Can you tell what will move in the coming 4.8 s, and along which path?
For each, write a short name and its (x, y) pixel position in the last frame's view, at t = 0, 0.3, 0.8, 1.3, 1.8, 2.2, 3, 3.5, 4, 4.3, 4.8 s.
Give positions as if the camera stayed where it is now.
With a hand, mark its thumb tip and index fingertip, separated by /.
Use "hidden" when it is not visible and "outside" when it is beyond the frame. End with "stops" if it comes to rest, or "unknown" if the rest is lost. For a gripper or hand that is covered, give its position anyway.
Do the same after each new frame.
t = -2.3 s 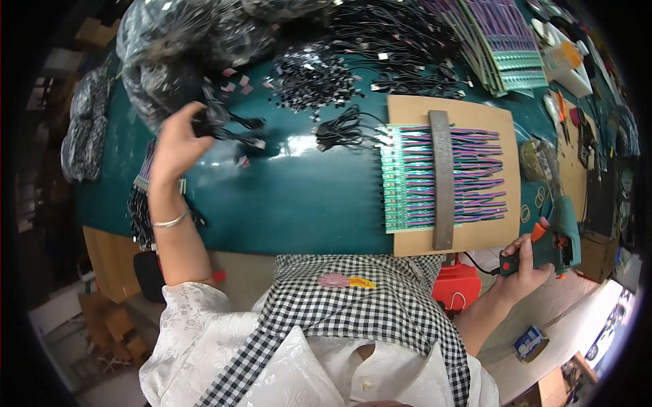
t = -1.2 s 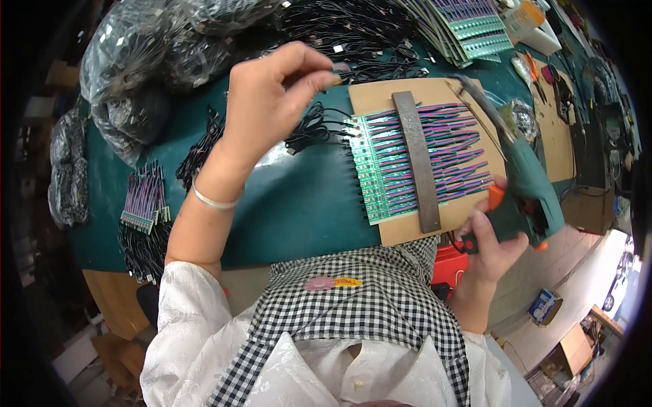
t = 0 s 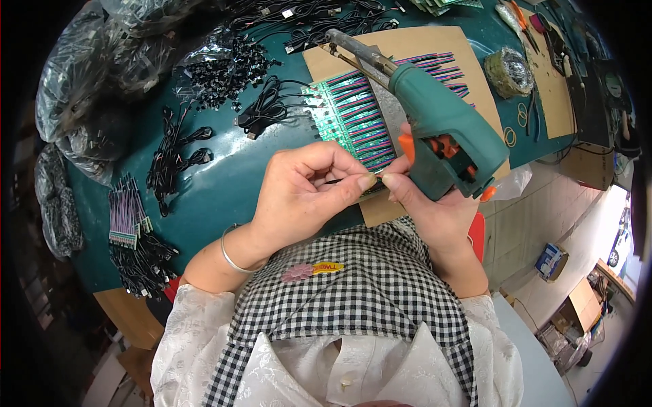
green soldering gun: (428, 107) (413, 117) (453, 158) (434, 154) (461, 145) (462, 152) (453, 158) (444, 158) (453, 156) (475, 148) (499, 146)
black USB cable: (334, 181) (320, 171) (301, 109) (300, 110) (300, 110) (300, 111) (304, 112) (304, 109) (307, 109) (292, 124) (269, 150)
left hand: (369, 184)/(364, 183) (355, 172)/(352, 172) (314, 108)/(309, 106) (314, 109)/(310, 107) (314, 109)/(309, 108) (316, 111)/(310, 108) (321, 112)/(313, 107) (321, 110)/(315, 105) (322, 110)/(316, 106) (318, 108)/(314, 104) (253, 127)/(253, 124)
right hand: (390, 184)/(414, 130) (386, 185)/(402, 156) (432, 216)/(448, 181) (420, 212)/(432, 189) (437, 211)/(458, 164) (439, 216)/(460, 169) (432, 221)/(448, 185) (426, 218)/(439, 190) (431, 218)/(448, 181) (451, 205)/(469, 164) (468, 201)/(478, 160)

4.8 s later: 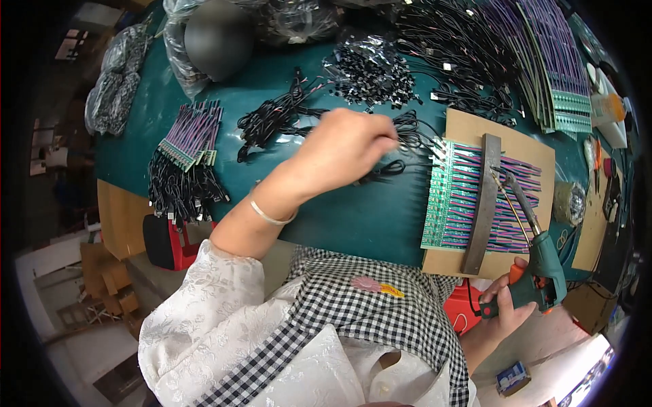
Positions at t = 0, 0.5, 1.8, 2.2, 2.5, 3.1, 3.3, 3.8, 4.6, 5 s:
green soldering gun: (543, 254) (545, 248) (513, 222) (541, 225) (523, 239) (505, 250) (504, 247) (502, 247) (509, 244) (517, 245)
black USB cable: hidden (248, 122) (434, 249) (410, 183) (419, 165) (423, 167) (423, 165) stops
left hand: (387, 142)/(387, 138) (270, 113)/(270, 109) (449, 259)/(451, 258) (435, 194)/(429, 195) (436, 170)/(430, 169) stops
right hand: (506, 284)/(523, 258) (503, 282)/(524, 252) (467, 260)/(488, 240) (491, 261)/(511, 231) (489, 279)/(510, 251) (472, 288)/(492, 265) (470, 285)/(489, 265) (468, 285)/(486, 267) (472, 284)/(496, 258) (482, 285)/(508, 258)

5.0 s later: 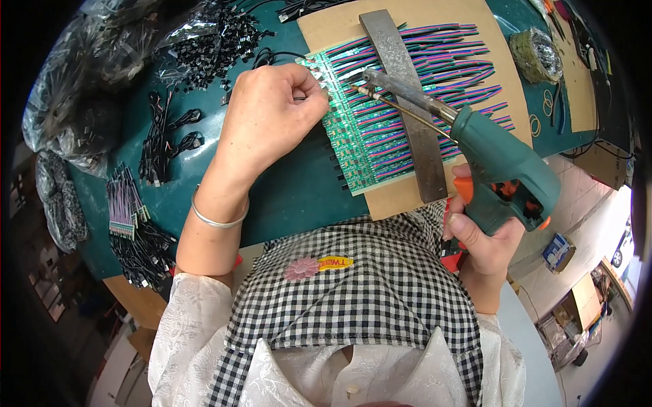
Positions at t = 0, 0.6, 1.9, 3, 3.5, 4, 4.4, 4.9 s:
green soldering gun: (485, 141) (490, 148) (490, 147) (486, 143) (464, 146) (492, 146) (473, 105) (465, 99)
black USB cable: (298, 99) hidden hidden (286, 101) (278, 107) (287, 109) (310, 173) (339, 199)
left hand: (316, 97)/(312, 97) (321, 84)/(309, 90) (321, 85)/(310, 88) (317, 93)/(309, 95) (310, 98)/(304, 100) (321, 104)/(315, 104) (364, 171)/(361, 165) (386, 198)/(382, 196)
right hand: (453, 217)/(480, 161) (457, 221)/(490, 162) (457, 223)/(485, 164) (451, 220)/(479, 163) (439, 218)/(456, 183) (459, 222)/(487, 161) (421, 193)/(447, 133) (406, 197)/(430, 132)

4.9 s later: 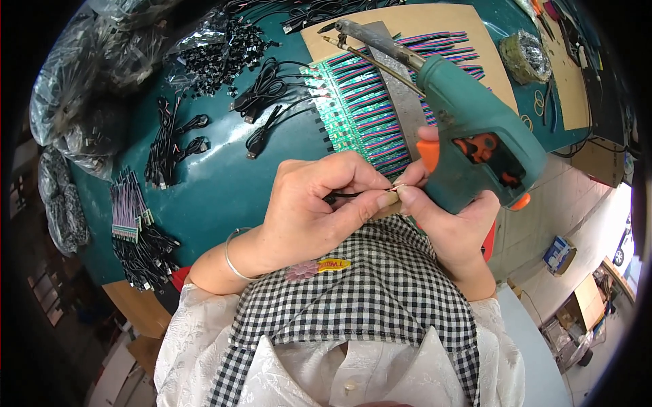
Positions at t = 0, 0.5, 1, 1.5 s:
black USB cable: (342, 195) (342, 195) (332, 188) (311, 174)
left hand: (387, 194)/(382, 193) (385, 194)/(379, 189) (373, 183)/(374, 176) (351, 172)/(353, 169)
right hand: (405, 193)/(426, 132) (405, 187)/(430, 126) (406, 178)/(429, 119) (415, 179)/(434, 124)

